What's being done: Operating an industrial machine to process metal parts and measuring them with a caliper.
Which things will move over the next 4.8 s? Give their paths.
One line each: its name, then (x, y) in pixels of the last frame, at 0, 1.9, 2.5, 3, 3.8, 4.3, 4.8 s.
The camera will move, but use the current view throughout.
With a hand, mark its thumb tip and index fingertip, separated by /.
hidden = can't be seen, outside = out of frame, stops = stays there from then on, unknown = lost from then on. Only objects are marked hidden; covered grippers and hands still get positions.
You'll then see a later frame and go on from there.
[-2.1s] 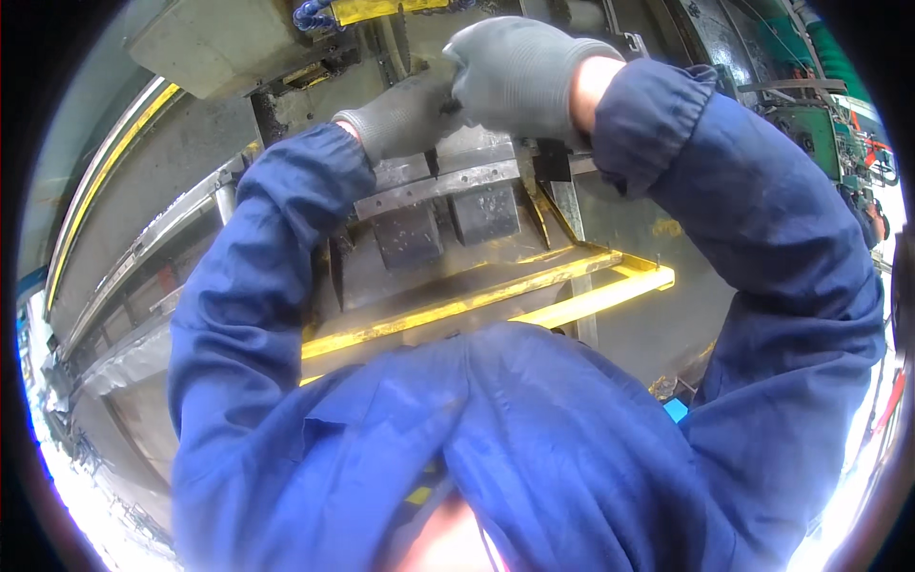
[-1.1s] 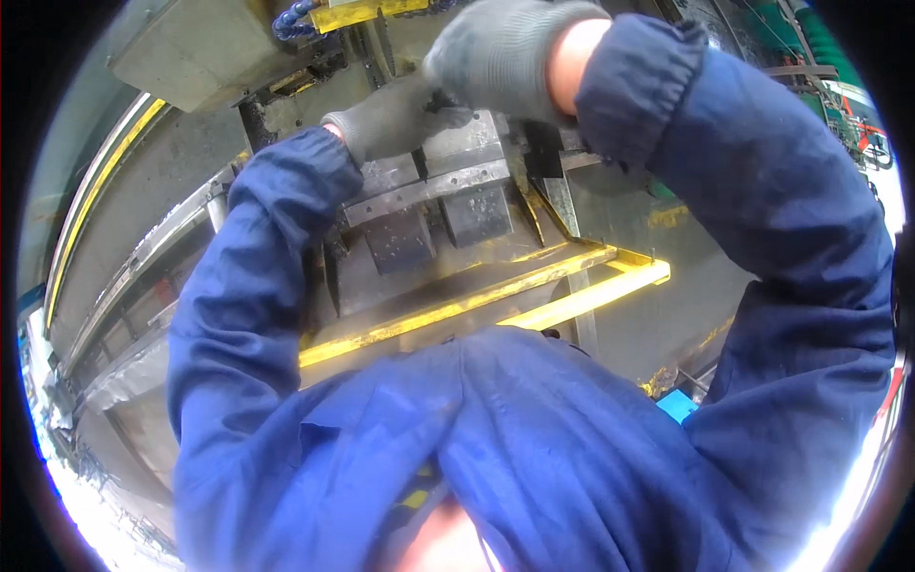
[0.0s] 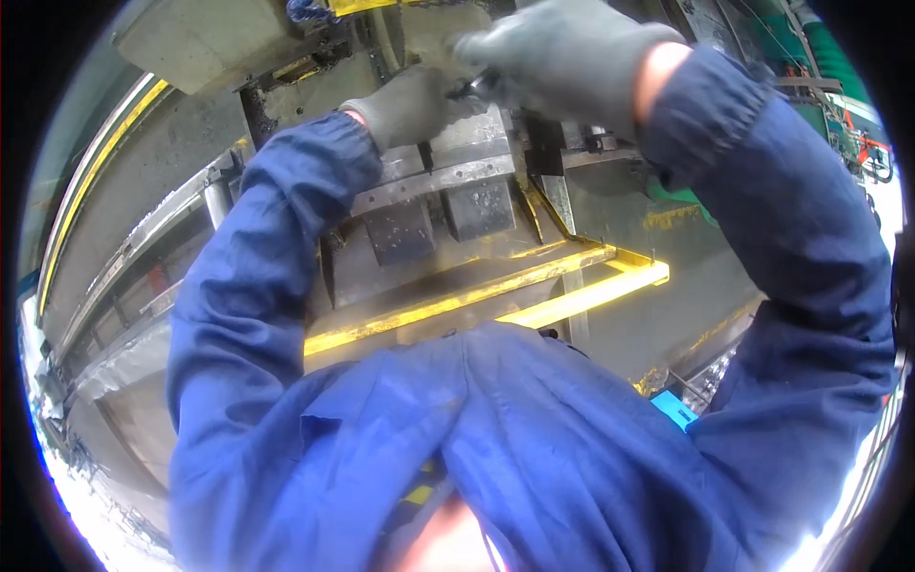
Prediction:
steel L-shaped hex key: (475, 83) (453, 71) (457, 75) (462, 78) (453, 52) (450, 41) (471, 49)
small black metal clamp block: (460, 93) (455, 87) (455, 91) (472, 96) (450, 89) (453, 86) (410, 70)
left hand: (467, 107)/(467, 99) (454, 110)/(452, 102) (468, 107)/(455, 101) (473, 104)/(469, 97) (449, 107)/(447, 98) (462, 105)/(448, 97) (443, 77)/(454, 59)
right hand: (495, 78)/(547, 90) (460, 71)/(464, 73) (502, 46)/(470, 31) (453, 67)/(505, 124) (462, 67)/(475, 62) (473, 78)/(485, 73) (500, 16)/(503, 73)

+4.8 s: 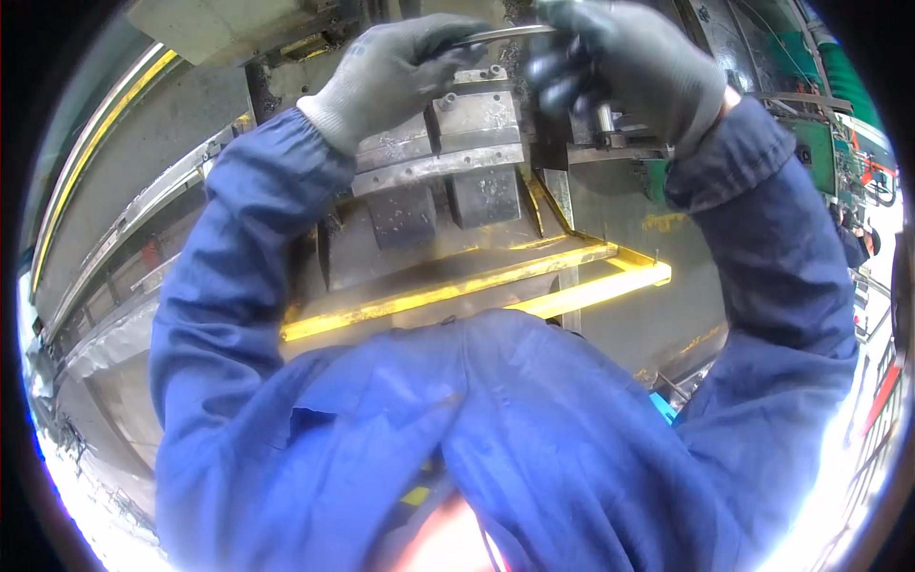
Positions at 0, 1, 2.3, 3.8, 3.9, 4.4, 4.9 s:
steel L-shaped hex key: (503, 33) (430, 97) (487, 87) (468, 32) (460, 26) (440, 20) hidden
small black metal clamp block: (436, 47) (386, 90) (509, 220) (446, 55) (446, 56) stops
left hand: (470, 58)/(483, 41) (389, 98)/(387, 107) (523, 227)/(520, 245) (468, 83)/(469, 74) (462, 86)/(463, 76) (454, 93)/(453, 83) (471, 79)/(467, 68)
right hand: (539, 3)/(533, 61) (467, 104)/(469, 97) (529, 66)/(527, 68) (479, 34)/(461, 30) (467, 40)/(448, 39) (472, 44)/(453, 47) (440, 81)/(431, 87)

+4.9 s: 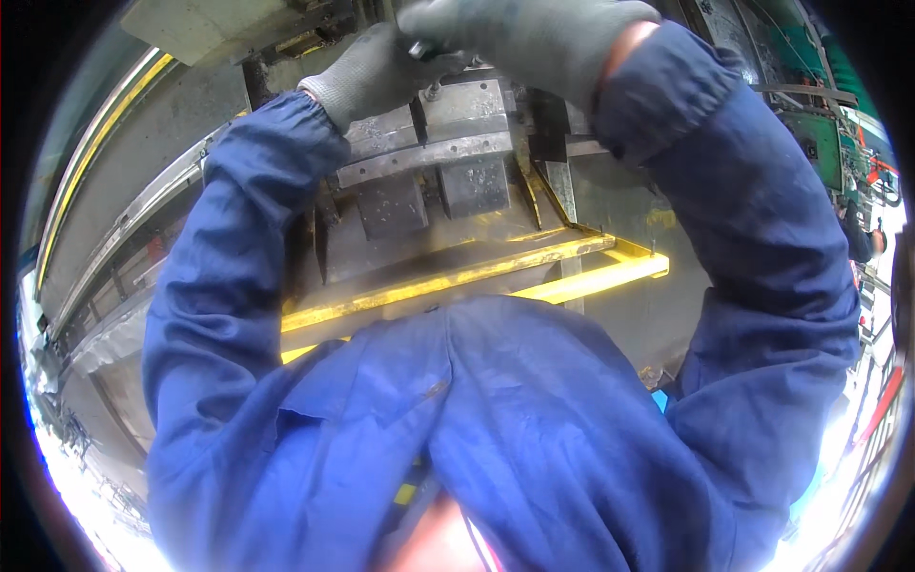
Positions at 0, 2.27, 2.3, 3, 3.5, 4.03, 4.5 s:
steel L-shaped hex key: hidden hidden hidden hidden (509, 6) (474, 38) (476, 43)
small black metal clamp block: (423, 51) (459, 43) (462, 45) (486, 44) (494, 49) (502, 48) (503, 52)
left hand: (451, 67)/(448, 57) (469, 62)/(469, 56) (471, 62)/(470, 56) (485, 68)/(488, 68) (483, 67)/(484, 71) (487, 66)/(489, 74) (488, 72)/(493, 78)
right hand: (412, 69)/(406, 76) (447, 45)/(484, 83) (447, 46)/(477, 88) (516, 17)/(510, 3) (518, 20)/(539, 38) (484, 14)/(487, 12) (471, 43)/(487, 96)

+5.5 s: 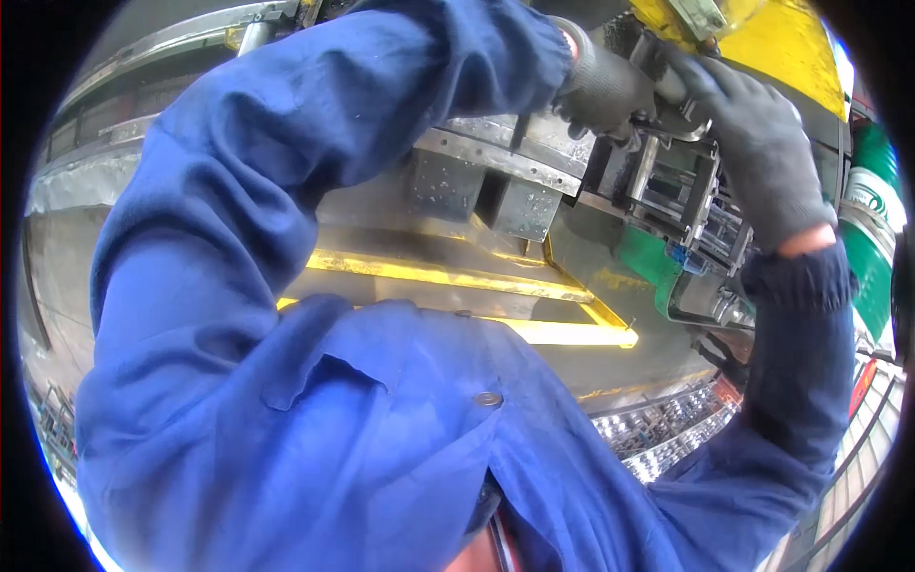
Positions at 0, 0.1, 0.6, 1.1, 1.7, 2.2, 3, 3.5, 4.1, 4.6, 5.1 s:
steel L-shaped hex key: (682, 136) (683, 134) (651, 126) (659, 122) (675, 137) (689, 132) (673, 135) (658, 129) (684, 143) (664, 130) (676, 129)
left hand: (619, 138)/(621, 140) (616, 132)/(617, 134) (613, 140)/(609, 142) (624, 131)/(616, 135) (617, 135)/(612, 140) (613, 135)/(612, 135) (618, 135)/(613, 133) (618, 135)/(616, 134) (621, 140)/(617, 131) (621, 133)/(616, 136) (607, 138)/(601, 139)
right hand: (717, 112)/(685, 78) (731, 142)/(725, 100) (674, 138)/(654, 118) (669, 123)/(631, 165) (691, 163)/(673, 141) (684, 143)/(677, 143) (715, 149)/(704, 127) (668, 140)/(651, 171) (706, 158)/(714, 116) (692, 105)/(661, 149) (669, 143)/(651, 136)

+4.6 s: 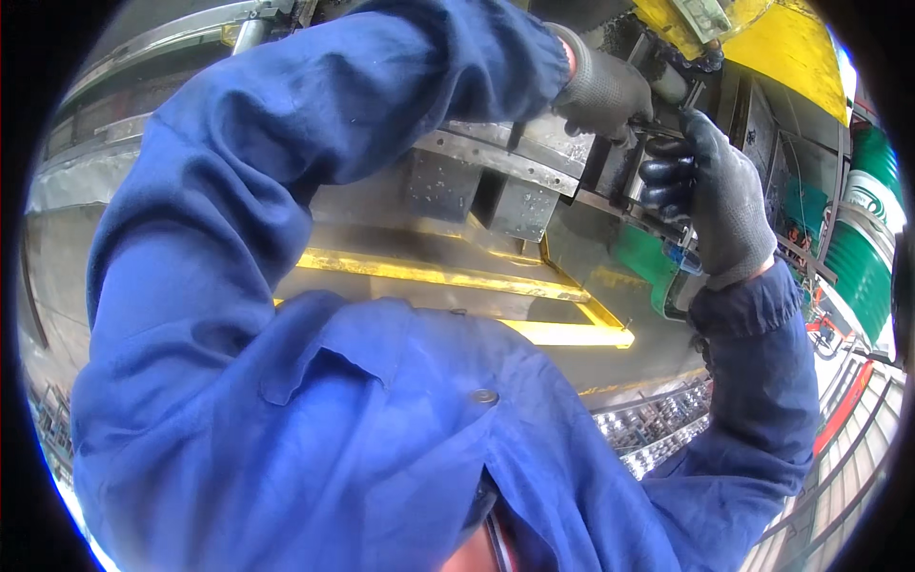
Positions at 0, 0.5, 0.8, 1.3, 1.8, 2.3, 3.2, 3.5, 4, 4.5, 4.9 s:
steel L-shaped hex key: (668, 133) (680, 132) (652, 136) (658, 134) (682, 143) (687, 129) (648, 132) (679, 140) (674, 144) (689, 141) (669, 138)
right hand: (697, 108)/(664, 152) (672, 146)/(654, 139) (690, 150)/(664, 120) (679, 135)/(644, 197) (694, 182)/(666, 174) (722, 136)/(678, 81) (701, 160)/(656, 113) (708, 159)/(665, 189) (706, 185)/(688, 150) (706, 175)/(709, 173) (692, 125)/(671, 142)

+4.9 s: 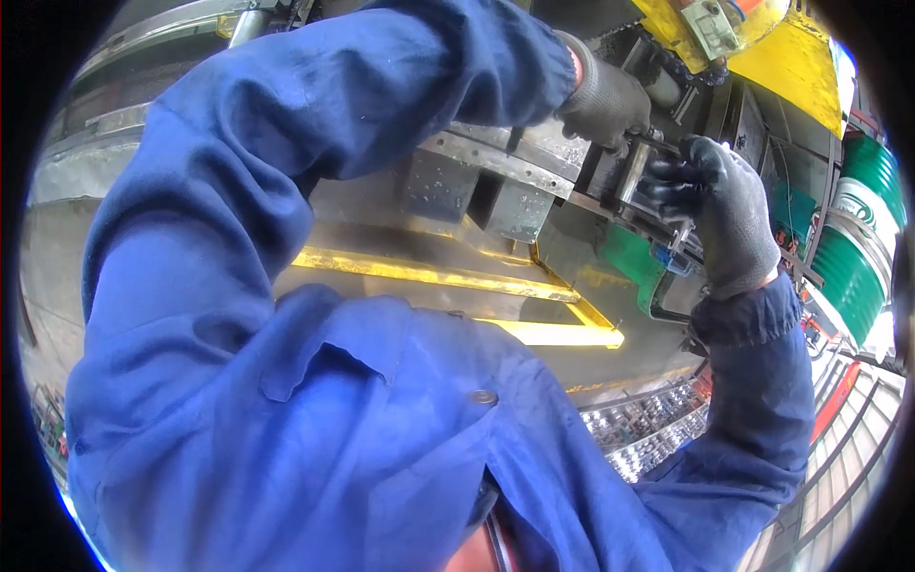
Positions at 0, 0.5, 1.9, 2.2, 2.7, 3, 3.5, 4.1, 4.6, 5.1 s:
right hand: (692, 136)/(670, 151) (702, 183)/(698, 147) (685, 185)/(686, 171) (687, 167)/(689, 131) (686, 186)/(667, 200) (681, 147)/(655, 179) (715, 162)/(714, 129) (689, 138)/(683, 135) (720, 185)/(723, 132) (705, 172)/(687, 147)

